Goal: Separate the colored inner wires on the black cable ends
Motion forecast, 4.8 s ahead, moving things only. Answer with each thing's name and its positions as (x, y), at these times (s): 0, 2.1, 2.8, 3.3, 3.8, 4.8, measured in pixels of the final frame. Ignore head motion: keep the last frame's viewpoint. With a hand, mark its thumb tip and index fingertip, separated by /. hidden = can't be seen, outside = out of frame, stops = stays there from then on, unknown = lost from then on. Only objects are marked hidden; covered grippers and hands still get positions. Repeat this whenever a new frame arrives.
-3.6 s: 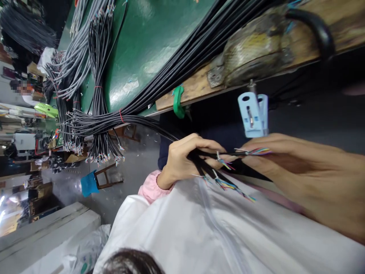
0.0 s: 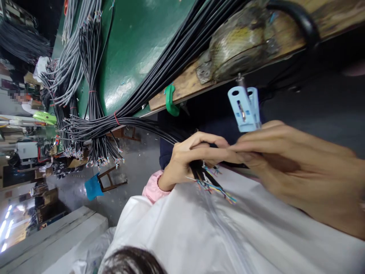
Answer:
left hand: (232, 166)/(233, 157) (222, 158)/(206, 149) (231, 161)/(217, 151) (231, 163)/(228, 158) (250, 165)/(247, 158) (230, 159)/(216, 153)
right hand: (237, 146)/(227, 158) (225, 161)/(236, 170) (223, 147)/(233, 156) (239, 160)/(235, 149) unknown

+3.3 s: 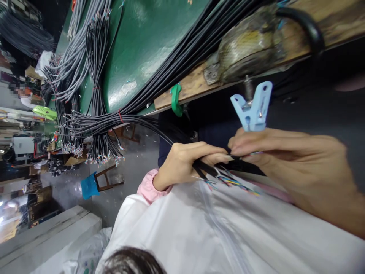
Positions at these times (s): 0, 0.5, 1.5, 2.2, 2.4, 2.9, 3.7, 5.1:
left hand: (234, 162)/(230, 157) (254, 163)/(249, 157) (234, 157)/(218, 153) (234, 153)/(220, 150) (232, 151)/(220, 149) (228, 152)/(220, 149) (218, 166)/(224, 170) (265, 149)/(244, 145)

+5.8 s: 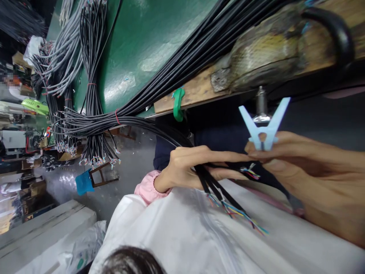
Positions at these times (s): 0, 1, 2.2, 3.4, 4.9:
left hand: (251, 183)/(243, 164) (260, 177)/(242, 164) (241, 179)/(238, 167) (254, 174)/(230, 164) (240, 159)/(232, 156)
right hand: (255, 156)/(246, 160) (259, 118)/(237, 134) (253, 162)/(249, 166) unknown

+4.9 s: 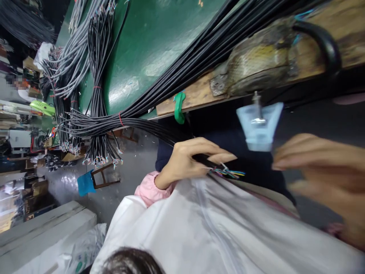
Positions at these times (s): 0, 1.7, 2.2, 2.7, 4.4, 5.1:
left hand: (239, 160)/(233, 158) (240, 178)/(226, 172) (246, 177)/(238, 172) (255, 177)/(235, 171) (282, 170)/(230, 162) (222, 158)/(212, 151)
right hand: (252, 189)/(252, 171) (224, 163)/(237, 169) unknown

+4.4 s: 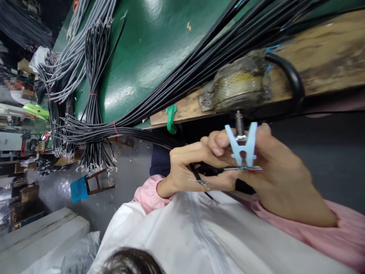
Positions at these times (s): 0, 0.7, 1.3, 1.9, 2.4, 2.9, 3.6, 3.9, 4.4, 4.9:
bundle of black cables with colored wire ends: (161, 139) (155, 140) (155, 144) (155, 144) (156, 143) stops
left hand: (263, 184)/(218, 174) (211, 171)/(202, 162) (220, 187)/(209, 175) (226, 179)/(206, 173) (230, 176)/(214, 171) (233, 176)/(218, 170) (229, 168)/(215, 168) (230, 169)/(215, 168) (229, 171)/(216, 169) (229, 168)/(212, 166)
right hand: (257, 123)/(221, 152) (237, 154)/(240, 156) (214, 171)/(215, 167) (218, 161)/(220, 167) (220, 162)/(222, 169) (226, 155)/(224, 167) (209, 162)/(223, 167) (225, 166)/(229, 170) (214, 162)/(220, 160) (212, 158)/(225, 154)

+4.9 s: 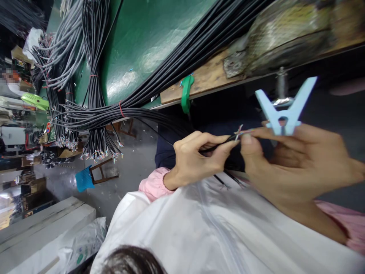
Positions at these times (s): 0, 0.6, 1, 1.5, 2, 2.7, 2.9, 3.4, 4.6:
left hand: (256, 142)/(231, 144) (244, 137)/(235, 132) (237, 141)/(232, 148) (256, 154)/(229, 152) (268, 151)/(235, 141) (236, 155)/(222, 163) (240, 158)/(232, 164) (260, 166)/(233, 161) (274, 168)/(249, 157)
right hand: (232, 135)/(249, 129) (238, 129)/(252, 118) (231, 133)/(254, 124) (231, 139)/(249, 130) (239, 133)/(260, 143) (240, 142)/(259, 143) (235, 154)/(243, 160) (262, 147)/(268, 142) (279, 119)/(267, 146)

